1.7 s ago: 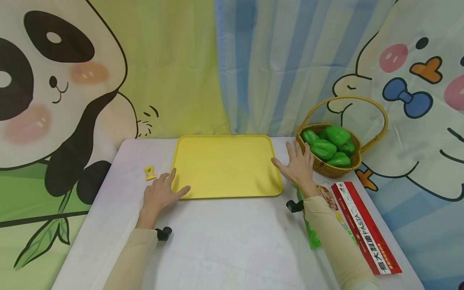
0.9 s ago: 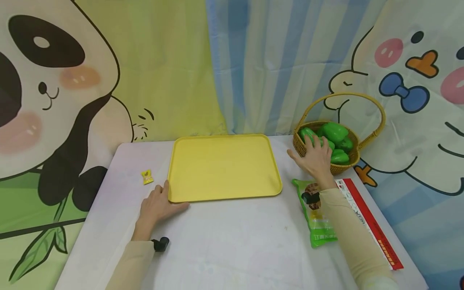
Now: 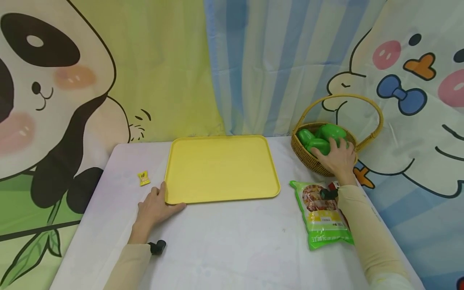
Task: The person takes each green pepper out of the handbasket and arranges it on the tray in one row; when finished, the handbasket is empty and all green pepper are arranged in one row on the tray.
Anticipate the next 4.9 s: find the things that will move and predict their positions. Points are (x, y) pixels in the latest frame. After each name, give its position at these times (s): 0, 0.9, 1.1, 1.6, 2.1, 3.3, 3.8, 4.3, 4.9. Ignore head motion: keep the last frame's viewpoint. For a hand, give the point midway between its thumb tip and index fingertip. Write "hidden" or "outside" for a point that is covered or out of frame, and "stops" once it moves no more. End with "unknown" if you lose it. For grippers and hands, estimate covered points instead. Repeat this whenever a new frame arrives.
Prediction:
green bell pepper: (318, 147) (318, 147) (318, 147) (318, 146) (317, 146) (314, 140) (295, 140) (270, 149) (255, 158)
right hand: (322, 142) (323, 145) (323, 145) (322, 146) (323, 144) (321, 138) (298, 138) (271, 149) (254, 158)

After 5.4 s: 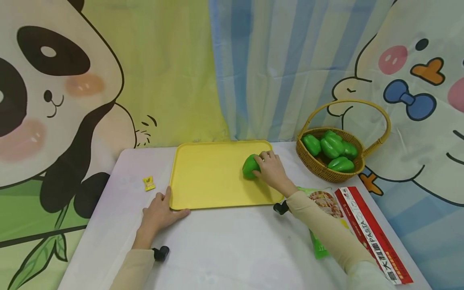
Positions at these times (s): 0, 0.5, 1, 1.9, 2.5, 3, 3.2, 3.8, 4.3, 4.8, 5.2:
green bell pepper: (252, 167) (247, 167) (243, 167) (212, 165) (181, 167) (173, 169) stops
right hand: (252, 164) (243, 168) (236, 170) (207, 166) (178, 168) (169, 170) (168, 170) (169, 168) (187, 159) (213, 152) (230, 150)

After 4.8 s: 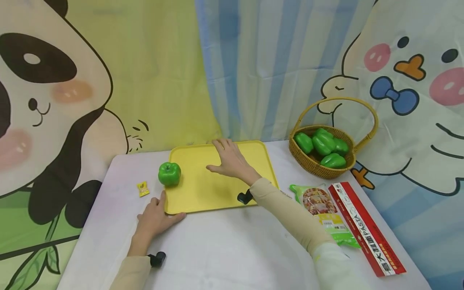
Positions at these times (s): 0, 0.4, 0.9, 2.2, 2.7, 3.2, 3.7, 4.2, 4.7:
right hand: (207, 154) (224, 151) (254, 148) (311, 138) (318, 138) (323, 139) stops

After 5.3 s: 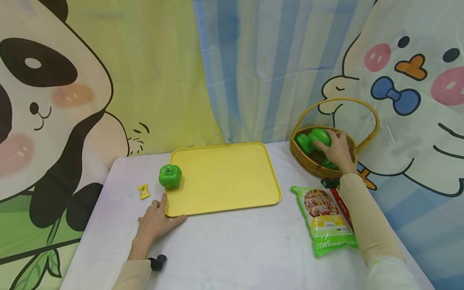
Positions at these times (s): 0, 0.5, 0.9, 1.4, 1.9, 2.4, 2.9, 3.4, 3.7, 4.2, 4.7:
green bell pepper: (320, 139) (309, 139) (298, 141) (288, 145) (277, 150) (265, 156) (255, 162) (249, 168) (245, 170) (234, 171) (212, 171)
right hand: (320, 135) (309, 135) (296, 138) (285, 142) (272, 149) (261, 154) (247, 159) (241, 166) (240, 167) (230, 170) (208, 171)

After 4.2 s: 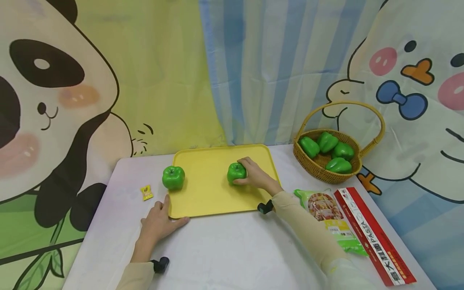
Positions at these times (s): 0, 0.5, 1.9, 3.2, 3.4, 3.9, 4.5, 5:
green bell pepper: (237, 173) (215, 173) (193, 173) stops
right hand: (233, 172) (211, 172) (188, 173) (220, 158) (228, 157) (249, 152) (283, 146) (313, 145)

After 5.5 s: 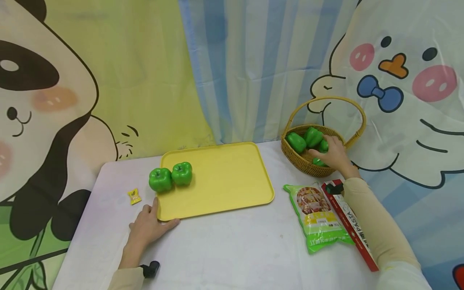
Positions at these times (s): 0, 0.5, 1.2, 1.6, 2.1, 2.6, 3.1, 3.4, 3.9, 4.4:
right hand: (316, 143) (323, 147) (322, 150) (322, 151) (321, 152) (321, 154) (321, 155) (319, 155) (319, 154) (320, 150)

